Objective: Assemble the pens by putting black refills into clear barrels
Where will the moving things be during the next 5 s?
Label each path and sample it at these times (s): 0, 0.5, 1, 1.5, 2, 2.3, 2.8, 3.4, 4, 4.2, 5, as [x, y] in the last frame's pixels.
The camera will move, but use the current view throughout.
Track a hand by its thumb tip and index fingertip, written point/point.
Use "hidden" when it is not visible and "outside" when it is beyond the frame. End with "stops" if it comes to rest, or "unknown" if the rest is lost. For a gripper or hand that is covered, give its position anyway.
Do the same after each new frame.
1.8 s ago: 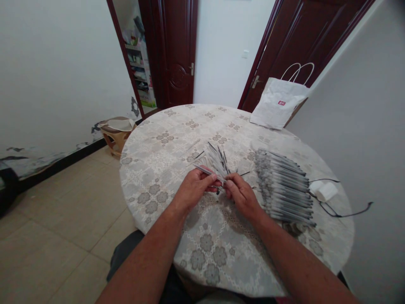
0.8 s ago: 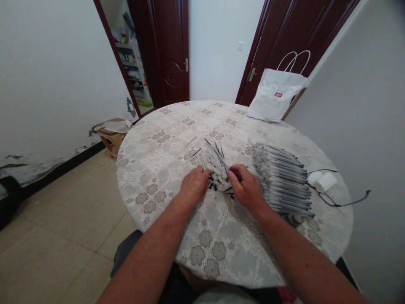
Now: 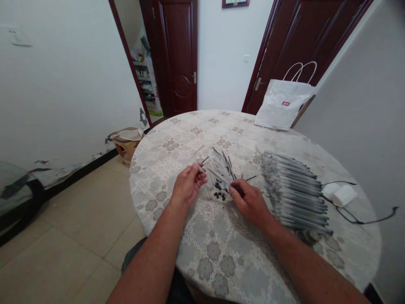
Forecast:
clear pen with black refill: [220, 179] [217, 179] [216, 179] [214, 181] [213, 181] [214, 181] [253, 167] [293, 166] hidden hidden hidden
left hand: [199, 165]/[202, 166] [201, 167]/[202, 167] [202, 169]/[202, 170] [201, 169]/[202, 172] [201, 168]/[203, 171] [202, 168]/[205, 170] [186, 182]/[175, 182] [182, 186]/[185, 178] [195, 182]/[199, 178] [202, 178]/[201, 175] [199, 173]/[199, 168]
right hand: [232, 190]/[231, 190] [230, 191]/[229, 191] [229, 190]/[227, 189] [225, 189]/[226, 193] [224, 188]/[227, 192] [222, 189]/[224, 193] [269, 174]/[267, 174] [308, 172]/[303, 170] [273, 172]/[268, 170] [252, 178]/[247, 176] [244, 186]/[240, 188]

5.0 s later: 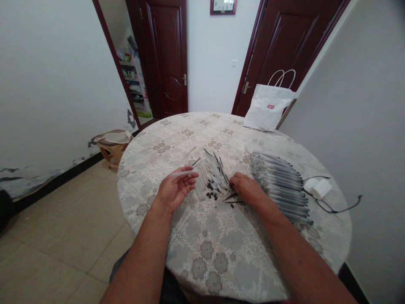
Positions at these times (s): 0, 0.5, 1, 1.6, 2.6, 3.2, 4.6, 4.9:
clear pen barrel: [183, 173] [183, 173] [192, 177] [196, 182] [199, 177] [193, 175] [198, 177] [199, 178]
black pen refill: hidden [230, 181] [226, 179] [234, 170] [211, 183] hidden hidden hidden
left hand: [191, 174]/[191, 169] [193, 171]/[193, 171] [203, 182]/[205, 175] [203, 184]/[207, 182] [203, 177]/[202, 178] [197, 174]/[195, 177] [204, 177]/[202, 177] [205, 178]/[202, 177]
right hand: [235, 185]/[232, 188] [231, 181]/[228, 178] [234, 172]/[239, 160] [247, 165]/[253, 161] [218, 189]/[217, 187] [220, 197]/[215, 197] [216, 184]/[217, 181] [215, 184]/[217, 182]

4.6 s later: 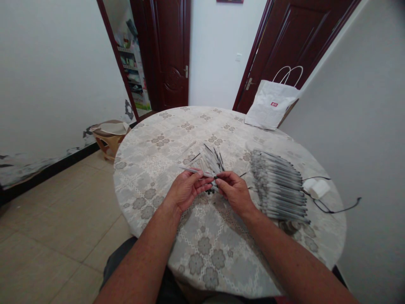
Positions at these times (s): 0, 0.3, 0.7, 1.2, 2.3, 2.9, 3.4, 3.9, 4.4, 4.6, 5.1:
clear pen barrel: [199, 173] [199, 173] [200, 173] [199, 173] [199, 173] [200, 174] [200, 174] [201, 174] [215, 165] [235, 153] [228, 157]
left hand: [205, 173]/[202, 173] [206, 174]/[202, 173] [207, 174]/[204, 174] [209, 175]/[205, 175] [208, 175]/[205, 175] [209, 176]/[206, 176] [210, 176]/[206, 177] [210, 176]/[206, 177] [215, 184]/[215, 184] [214, 191]/[219, 187] [213, 192]/[216, 191]
right hand: [217, 180]/[217, 178] [216, 181]/[217, 178] [217, 181]/[217, 179] [219, 180]/[218, 181] [219, 183]/[218, 181] [218, 184]/[218, 182] [219, 184]/[218, 186] [219, 183]/[218, 188] [228, 177]/[224, 174] [242, 168]/[240, 164] [239, 170]/[236, 166]

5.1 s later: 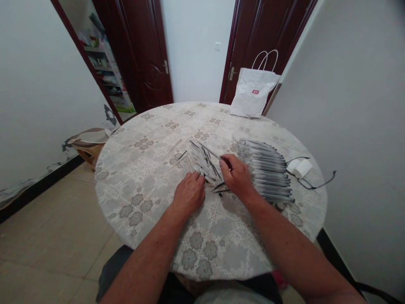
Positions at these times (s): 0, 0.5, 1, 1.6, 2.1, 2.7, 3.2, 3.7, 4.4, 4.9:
clear pen barrel: [211, 152] [210, 153] [196, 168] [192, 170] [188, 170] [189, 171] [192, 169] [238, 178] [264, 188] hidden
left hand: [202, 188]/[205, 186] [191, 174]/[194, 172] [165, 159]/[171, 165] [172, 162]/[177, 171] [172, 162]/[176, 160] [174, 163]/[178, 162] [182, 163]/[184, 162] [201, 178]/[201, 175] [197, 174]/[197, 172] [179, 165]/[179, 165]
right hand: [223, 163]/[220, 159] [222, 164]/[219, 161] [213, 174]/[210, 172] [211, 177]/[207, 174] [205, 180]/[203, 176] [205, 179]/[205, 179] [204, 177]/[205, 179] [250, 182]/[247, 183] [273, 192]/[269, 192] [252, 188]/[248, 188]

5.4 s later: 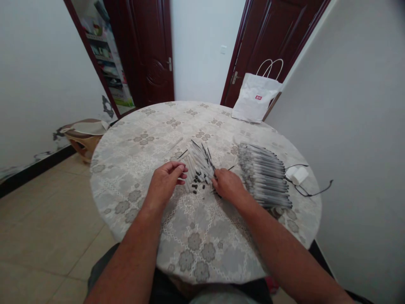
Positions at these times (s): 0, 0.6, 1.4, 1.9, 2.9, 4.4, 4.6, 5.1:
clear pen barrel: hidden [188, 172] [180, 167] [179, 168] [183, 165] [174, 165] [177, 166] [187, 168]
black pen refill: hidden hidden [218, 186] [216, 183] [200, 175] hidden hidden hidden
left hand: [186, 166]/[185, 167] [195, 169]/[195, 171] [186, 163]/[186, 169] [185, 163]/[185, 168] [182, 161]/[182, 163] [173, 161]/[177, 164] [179, 161]/[179, 166] [194, 169]/[187, 168]
right hand: [214, 179]/[217, 179] [215, 180]/[211, 176] [226, 184]/[221, 185] [223, 182]/[219, 183] [207, 184]/[205, 183] [223, 195]/[223, 195] [221, 196]/[222, 199] [209, 178]/[208, 178]

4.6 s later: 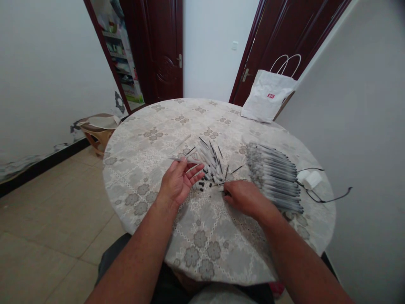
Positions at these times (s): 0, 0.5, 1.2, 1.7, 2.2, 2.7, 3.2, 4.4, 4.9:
clear pen barrel: [186, 162] [196, 165] [196, 166] [197, 167] [197, 167] [199, 167] [199, 168] [201, 170] [217, 163]
left hand: [189, 158]/[188, 162] [203, 166]/[196, 165] [206, 168]/[198, 166] [208, 169]/[199, 167] [207, 168]/[199, 167] [208, 169]/[200, 169] [209, 170]/[201, 169] [203, 171]/[201, 173] [197, 183]/[198, 174]
right hand: [228, 196]/[230, 198] [217, 177]/[216, 176] [216, 176]/[217, 175] [216, 176]/[217, 174] [220, 174]/[219, 172] [222, 175]/[219, 179] [221, 175]/[218, 181] [218, 179]/[214, 177] [228, 172]/[225, 170]

